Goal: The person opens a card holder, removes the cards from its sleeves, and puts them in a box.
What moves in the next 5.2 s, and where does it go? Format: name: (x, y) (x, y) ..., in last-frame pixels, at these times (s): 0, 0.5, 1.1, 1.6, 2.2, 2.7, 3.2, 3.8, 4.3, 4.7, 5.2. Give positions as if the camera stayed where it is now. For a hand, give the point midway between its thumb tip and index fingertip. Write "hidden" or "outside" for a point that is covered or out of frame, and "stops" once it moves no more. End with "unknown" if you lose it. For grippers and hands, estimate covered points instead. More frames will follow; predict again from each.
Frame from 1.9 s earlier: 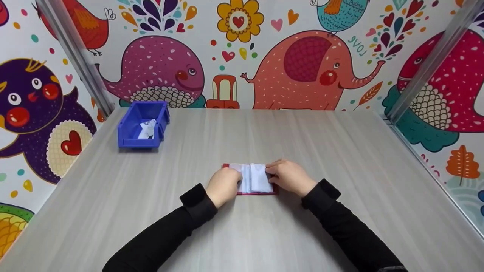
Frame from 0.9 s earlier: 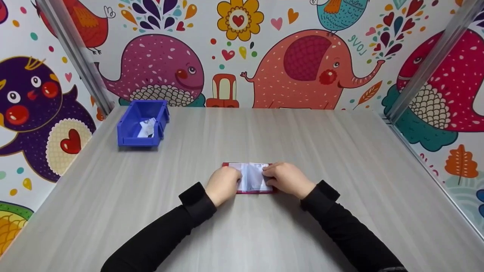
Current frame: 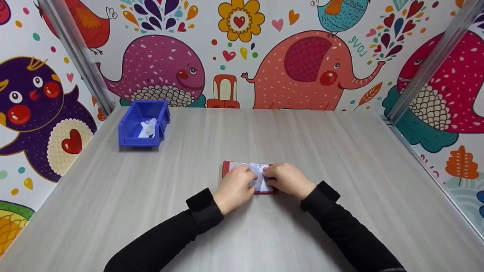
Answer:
left hand: (252, 189) (256, 186) (256, 185) (254, 182) (251, 182) (243, 178) (231, 181) (228, 181) (226, 183) stops

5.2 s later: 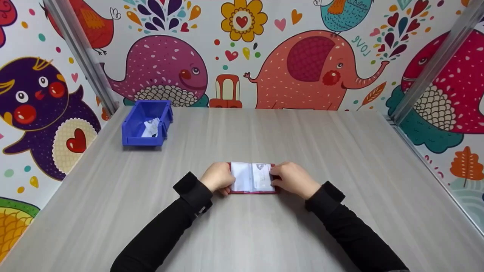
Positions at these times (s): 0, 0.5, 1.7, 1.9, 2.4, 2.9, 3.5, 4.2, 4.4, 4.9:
left hand: (229, 185) (229, 185) (244, 178) (248, 179) (249, 179) stops

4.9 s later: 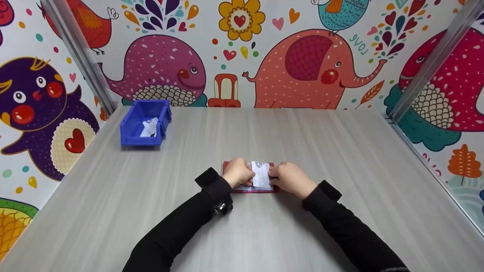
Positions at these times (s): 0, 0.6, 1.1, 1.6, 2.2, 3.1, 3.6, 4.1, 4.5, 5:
white printed card: (261, 175) (260, 174) (259, 174) (257, 174) (242, 172) (209, 150) (174, 138) (157, 136) (150, 131) (145, 125)
left hand: (251, 178) (249, 178) (248, 178) (245, 178) (233, 174) (199, 153) (166, 142) (147, 142) (137, 137) (131, 130)

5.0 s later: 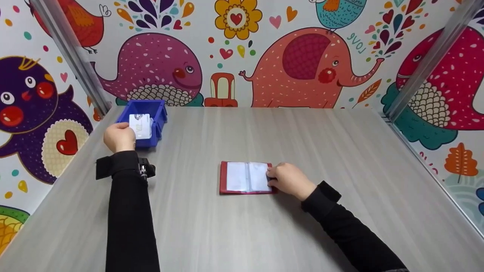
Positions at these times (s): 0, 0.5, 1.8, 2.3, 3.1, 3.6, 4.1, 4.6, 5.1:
left hand: (126, 131) (123, 127) (131, 123) (139, 123) (186, 141) (215, 155) (236, 168) (236, 174) (232, 173)

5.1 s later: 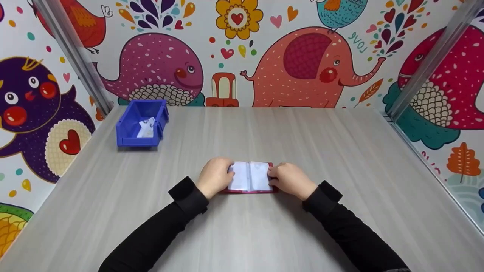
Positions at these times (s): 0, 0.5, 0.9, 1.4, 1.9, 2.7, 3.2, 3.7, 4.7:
left hand: (233, 172) (231, 176) (224, 175) stops
right hand: (272, 186) (273, 186) (273, 186) (274, 187) (273, 185) (269, 178) (269, 179) (271, 182) (263, 182)

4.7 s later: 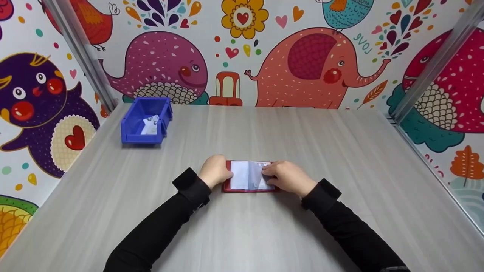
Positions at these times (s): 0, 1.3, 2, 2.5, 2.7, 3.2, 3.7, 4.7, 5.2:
left hand: (226, 175) (234, 172) (251, 184) (252, 184) (251, 184) (249, 184) (239, 181) (231, 181) (229, 182)
right hand: (265, 181) (265, 182) (265, 183) (264, 183) (264, 182) (268, 170) (271, 174) (269, 181) (270, 181)

